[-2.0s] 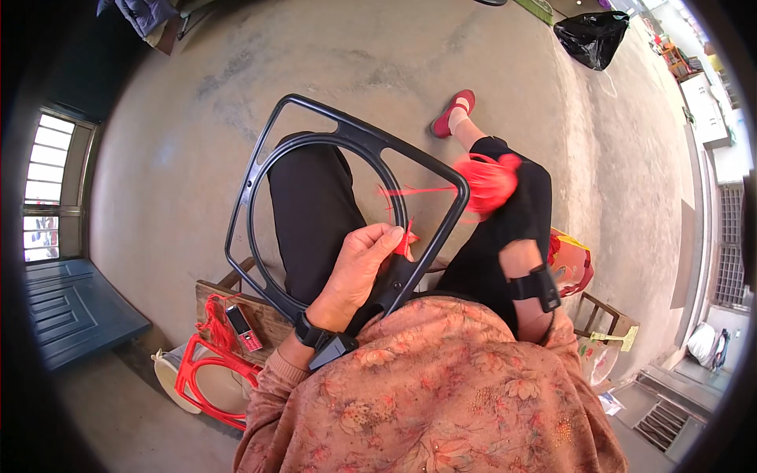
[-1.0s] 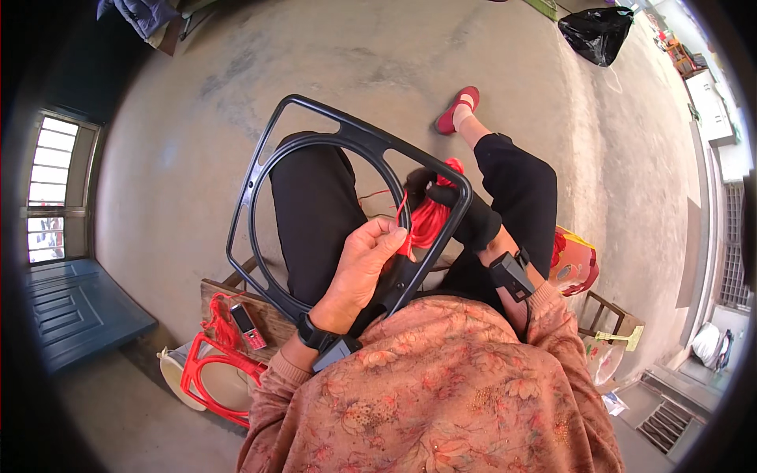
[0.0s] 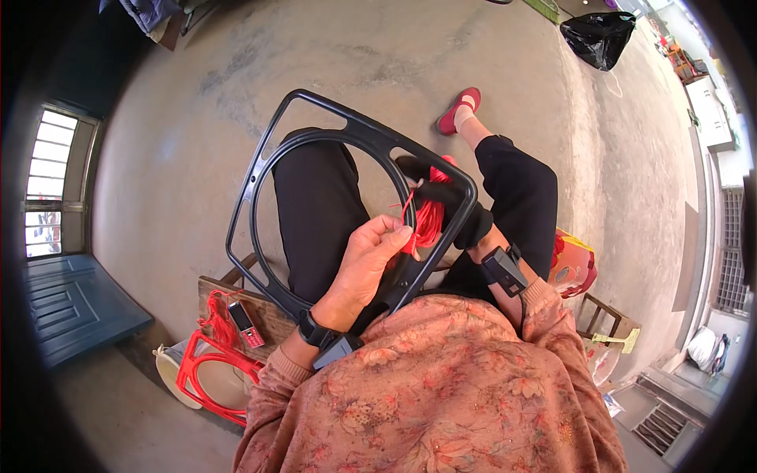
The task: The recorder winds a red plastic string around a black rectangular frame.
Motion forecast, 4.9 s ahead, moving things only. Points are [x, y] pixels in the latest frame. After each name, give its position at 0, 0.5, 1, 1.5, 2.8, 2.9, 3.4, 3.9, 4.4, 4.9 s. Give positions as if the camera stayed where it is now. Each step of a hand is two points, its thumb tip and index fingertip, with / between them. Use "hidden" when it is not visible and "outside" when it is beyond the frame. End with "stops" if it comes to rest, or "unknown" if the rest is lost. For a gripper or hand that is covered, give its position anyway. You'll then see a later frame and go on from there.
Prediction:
black rectangular plastic frame: [344, 212] [344, 211] [342, 212] [343, 212] [336, 209] [338, 210] [324, 217] [334, 217] stops
bundle of red plastic string: [432, 210] [449, 234] [464, 252] [464, 248] [450, 233] [445, 237] [567, 220] [605, 251] [600, 242] [612, 234]
left hand: [405, 228]/[407, 232] [404, 226]/[408, 226] [399, 224]/[406, 230] [399, 223]/[407, 231] [409, 228]/[422, 238] [410, 230]/[422, 240] [383, 218]/[393, 232] [384, 220]/[393, 234] [390, 218]/[389, 233] [393, 224]/[400, 237]
right hand: [427, 189]/[413, 177] [442, 219]/[432, 214] [446, 238]/[439, 235] [449, 227]/[444, 226] [441, 235]/[436, 225] [435, 240]/[431, 228] [589, 179]/[572, 170] [622, 223]/[620, 222] [592, 239]/[598, 237] [605, 223]/[610, 225]

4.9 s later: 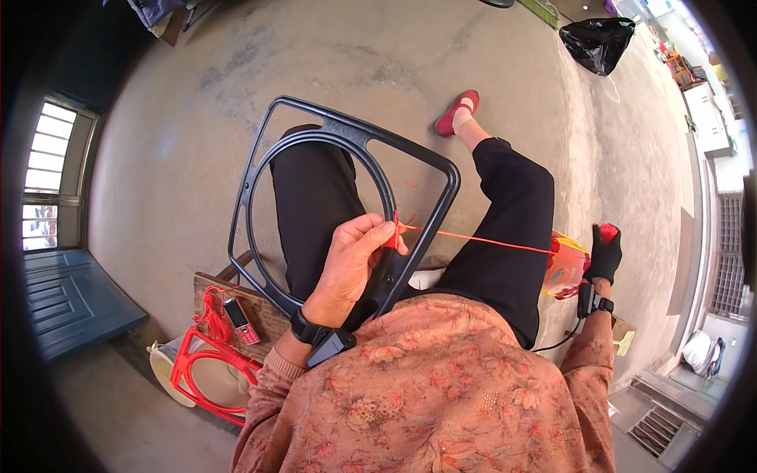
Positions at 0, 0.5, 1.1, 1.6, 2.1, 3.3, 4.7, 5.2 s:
black rectangular plastic frame: [335, 213] [352, 211] [342, 210] stops
bundle of red plastic string: [607, 235] [420, 179] [418, 214] [544, 220] [557, 234] [440, 207] [588, 246] [535, 232]
left hand: [390, 222]/[397, 234] [412, 234]/[418, 244] [412, 237]/[421, 239] [400, 230]/[407, 238] [399, 227]/[405, 235] [399, 224]/[401, 235] [398, 222]/[407, 226] [400, 220]/[405, 226]
right hand: [600, 225]/[605, 227] [457, 183]/[454, 172] [417, 188]/[384, 169] [563, 219]/[555, 206] [565, 214]/[562, 212] [446, 192]/[443, 179] [606, 219]/[596, 210] [541, 223]/[539, 216]

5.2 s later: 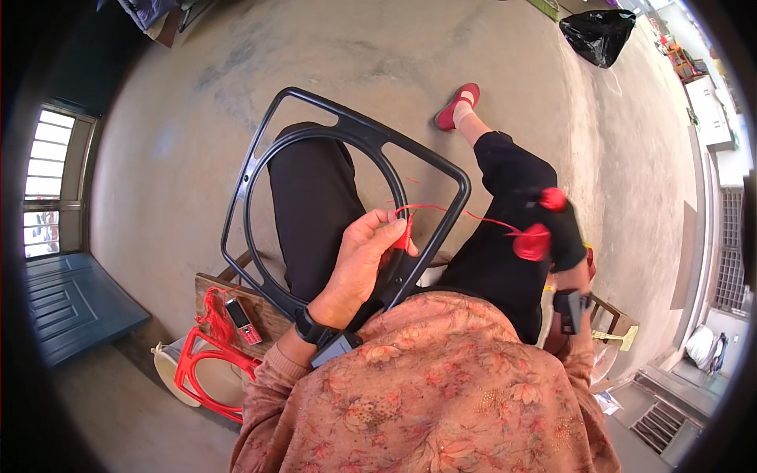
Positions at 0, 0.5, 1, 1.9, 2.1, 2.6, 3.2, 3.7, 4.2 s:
bundle of red plastic string: [538, 229] [437, 226] [447, 233] [417, 224] [429, 205] [578, 243] [433, 219] [454, 243] [427, 167]
right hand: [545, 220]/[542, 213] [426, 220]/[422, 217] [432, 226]/[427, 220] [412, 182]/[387, 182] [449, 183]/[435, 175] [593, 219]/[585, 211] [418, 210]/[411, 208] [436, 226]/[430, 224] [435, 172]/[440, 147]

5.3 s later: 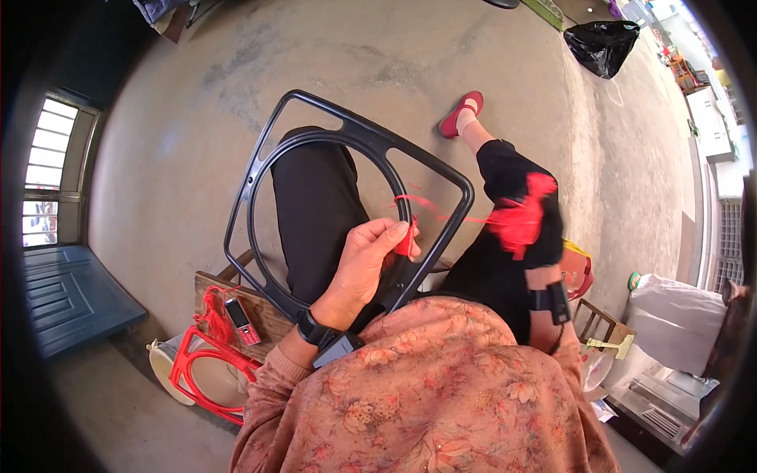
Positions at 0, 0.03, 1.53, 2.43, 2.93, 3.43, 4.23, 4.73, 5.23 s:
bundle of red plastic string: [520, 216] [541, 223] [449, 235] [465, 254] [448, 252] [467, 210] [434, 228] [576, 259] [569, 252]
right hand: [548, 196]/[530, 184] [564, 202]/[547, 191] [435, 223]/[428, 220] [448, 258]/[445, 217] [428, 259]/[421, 229] [469, 201]/[471, 179] [444, 192]/[416, 187] [590, 222]/[582, 228] [587, 221]/[571, 216]

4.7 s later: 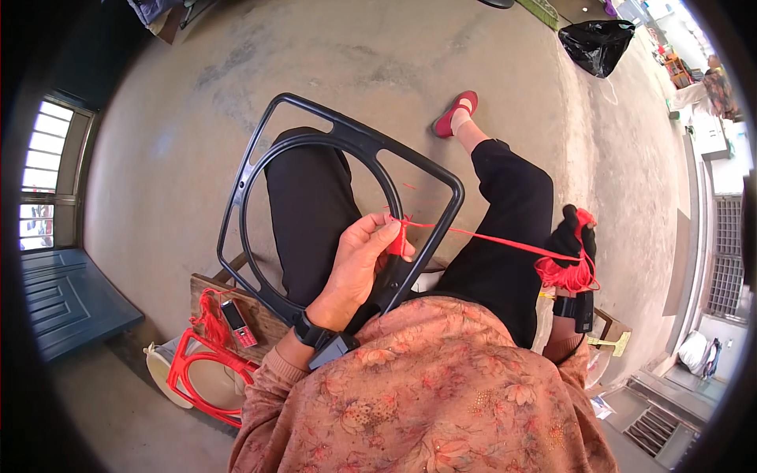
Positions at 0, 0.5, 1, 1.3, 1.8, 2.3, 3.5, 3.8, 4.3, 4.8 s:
bundle of red plastic string: [571, 258] [564, 251] [366, 197] [406, 227] [423, 225] [569, 224] [566, 229] [459, 179] [424, 224] [516, 206]
left hand: [393, 222]/[401, 225] [391, 221]/[398, 230] [406, 230]/[415, 236] [394, 229]/[402, 218] [403, 231]/[410, 232] [399, 224]/[408, 233] [394, 221]/[401, 232] [403, 222]/[411, 234] [399, 228]/[412, 227] [400, 222]/[411, 234]
right hand: [584, 221]/[577, 227] [581, 219]/[566, 214] [426, 220]/[414, 201] [410, 204]/[371, 184] [438, 207]/[421, 191] [586, 202]/[570, 191] [574, 213]/[564, 205] [471, 173]/[475, 157] [414, 193]/[389, 190] [539, 189]/[523, 181]

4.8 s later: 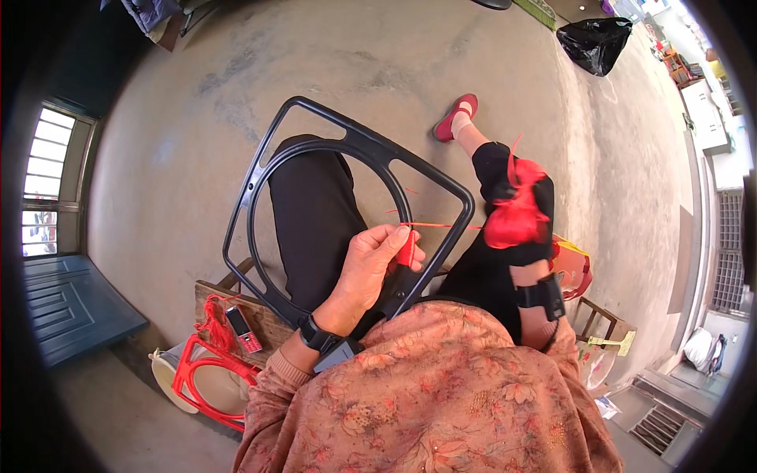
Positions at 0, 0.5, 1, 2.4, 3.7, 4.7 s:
bundle of red plastic string: [517, 208] [551, 233] [468, 188] [574, 252] [414, 239] [574, 249]
left hand: [402, 227]/[413, 238] [397, 224]/[406, 231] [396, 234]/[408, 242] [401, 238]/[409, 244] [412, 249]/[418, 240] [400, 234]/[408, 243]
right hand: [540, 191]/[523, 184] [551, 229]/[549, 207] [484, 175]/[489, 160] [590, 224]/[571, 214] [425, 213]/[408, 207] [596, 221]/[581, 212]

